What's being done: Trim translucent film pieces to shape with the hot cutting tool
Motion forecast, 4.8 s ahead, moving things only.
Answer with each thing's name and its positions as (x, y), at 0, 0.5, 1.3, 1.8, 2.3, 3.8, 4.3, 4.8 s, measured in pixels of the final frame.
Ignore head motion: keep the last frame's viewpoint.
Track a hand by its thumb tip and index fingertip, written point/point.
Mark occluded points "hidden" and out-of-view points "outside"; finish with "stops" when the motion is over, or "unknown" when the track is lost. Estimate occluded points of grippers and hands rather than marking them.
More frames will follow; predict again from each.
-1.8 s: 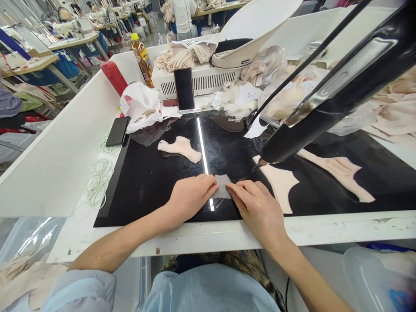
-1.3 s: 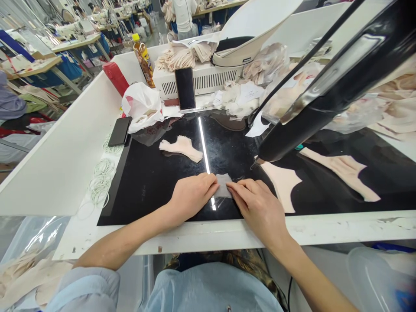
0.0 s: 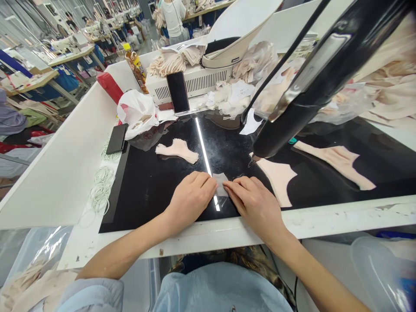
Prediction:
black hot cutting tool: (318, 87) (318, 87) (318, 87) (318, 87) hidden (270, 108) (272, 106) (262, 109)
left hand: (216, 187)/(213, 188) (229, 197)/(226, 185) (228, 197)/(225, 186) (232, 203)/(227, 192) stops
right hand: (229, 188)/(225, 185) (229, 188)/(224, 183) (230, 190)/(226, 185) (276, 175)/(292, 148) unknown

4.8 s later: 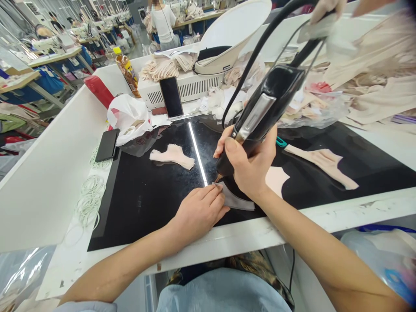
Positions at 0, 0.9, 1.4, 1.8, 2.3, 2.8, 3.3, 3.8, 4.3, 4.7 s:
black hot cutting tool: (260, 117) (390, 146) (384, 147) (390, 146) (392, 146) (396, 144) (398, 140) (390, 133) (401, 139) (389, 139)
left hand: (230, 209)/(224, 198) (226, 206)/(228, 201) (250, 208)/(245, 207) (246, 205)/(240, 209) (249, 202)/(241, 211) (249, 206)/(242, 214) (248, 206)/(242, 213) (249, 206)/(243, 213) (247, 208)/(242, 211) (245, 209)/(242, 212)
right hand: (225, 139)/(244, 123) (304, 184)/(343, 165) (300, 184)/(343, 165) (302, 186)/(347, 164) (307, 185)/(344, 167) (305, 185)/(348, 163) (309, 179)/(350, 162) (303, 171)/(344, 153) (307, 179)/(350, 163) (300, 179)/(343, 157)

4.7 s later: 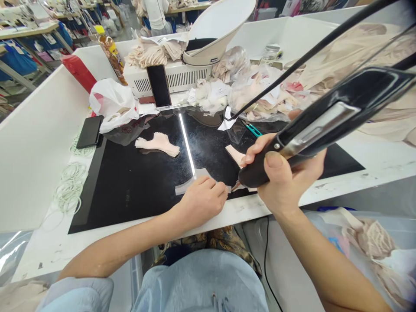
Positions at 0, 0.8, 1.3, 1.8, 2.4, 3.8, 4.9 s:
black hot cutting tool: (322, 124) (238, 119) (209, 120) (205, 129) (207, 131) (201, 134) (253, 107)
left hand: (223, 192)/(220, 195) (180, 194)/(180, 189) (179, 195)/(178, 193) (178, 197)/(180, 193) (173, 203)/(179, 197) (172, 202)/(177, 199) (182, 189)/(189, 183)
right hand: (257, 155)/(287, 136) (195, 152)/(215, 126) (172, 151)/(193, 136) (168, 158)/(188, 136) (168, 162)/(191, 146) (164, 165)/(186, 154) (214, 137)/(231, 120)

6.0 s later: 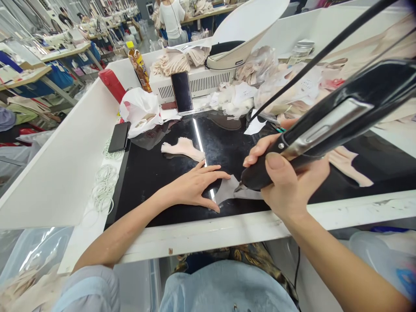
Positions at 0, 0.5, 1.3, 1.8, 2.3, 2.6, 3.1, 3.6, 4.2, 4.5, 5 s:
translucent gray film piece: (229, 188) (230, 187) (231, 191) (227, 196) (225, 199) (231, 193) (232, 193) (245, 188) (239, 187) (237, 188) (235, 189)
black hot cutting tool: (330, 121) (292, 116) (291, 125) (291, 134) (290, 136) (349, 112) (370, 116) (383, 113) (348, 124) (344, 123) (342, 131)
left hand: (222, 210)/(232, 177) (224, 214)/(231, 177) (224, 218)/(232, 178) (224, 217)/(232, 176) (222, 218)/(231, 178) (219, 209)/(214, 204) (209, 176)/(211, 177) (238, 190)/(244, 179) (233, 218)/(249, 186) (233, 217)/(250, 186) (232, 216)/(246, 190)
right hand: (264, 156)/(278, 140) (243, 145)/(265, 121) (241, 150)/(259, 128) (234, 167)/(250, 141) (236, 172)/(249, 138) (276, 148)/(296, 123) (291, 152)/(315, 131) (300, 146)/(324, 133) (278, 155)/(301, 141) (275, 151)/(297, 142) (272, 163)/(286, 146)

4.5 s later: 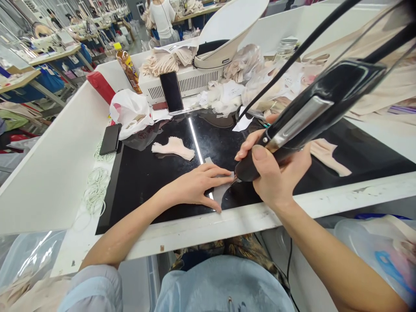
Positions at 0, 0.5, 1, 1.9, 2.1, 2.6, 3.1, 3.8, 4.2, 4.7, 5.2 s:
translucent gray film piece: (221, 183) (219, 184) (219, 184) (218, 186) (218, 186) (218, 186) (228, 178) (230, 186) (228, 186) (224, 183) (225, 182)
black hot cutting tool: (304, 117) (300, 125) (297, 124) (299, 135) (298, 137) (300, 147) (338, 130) (287, 120) (286, 130) (288, 131) (300, 121)
left hand: (222, 212)/(237, 181) (221, 212)/(234, 185) (221, 212)/(235, 185) (220, 212)/(236, 185) (220, 212)/(236, 183) (221, 213)/(235, 182) (220, 185)/(224, 185) (222, 192)/(228, 186) (222, 193)/(229, 187) (221, 192)/(229, 187) (220, 203)/(233, 190)
right hand: (249, 146)/(269, 137) (245, 158)/(258, 141) (245, 156)/(262, 134) (240, 169)/(257, 137) (241, 171)/(257, 139) (239, 180)/(254, 147) (274, 159)/(294, 130) (240, 145)/(258, 135) (238, 157)/(259, 131) (242, 158)/(262, 138) (250, 148)/(267, 134)

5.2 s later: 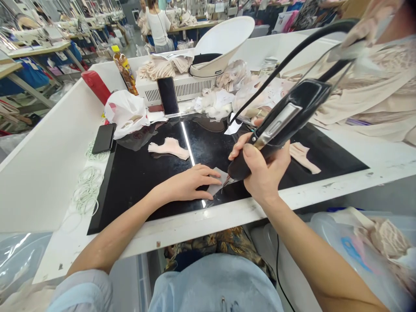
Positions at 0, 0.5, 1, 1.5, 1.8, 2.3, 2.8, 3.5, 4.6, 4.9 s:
translucent gray film piece: (218, 179) (215, 182) (213, 186) (210, 188) (213, 184) (214, 185) (215, 185) (217, 185) (215, 186) (212, 188)
black hot cutting tool: (278, 124) (268, 130) (263, 136) (290, 124) (309, 116) (292, 123) (303, 120) (316, 119) (306, 125) (293, 127)
left hand: (214, 199)/(225, 187) (212, 206)/(221, 188) (211, 208)/(219, 187) (210, 208)/(218, 188) (214, 200)/(221, 186) (216, 200)/(226, 188) (216, 200)/(227, 189) (224, 189)/(232, 183) (215, 181)/(220, 178) (220, 191)/(226, 190)
right hand: (241, 145)/(254, 134) (232, 153)/(247, 141) (225, 158)/(241, 143) unknown

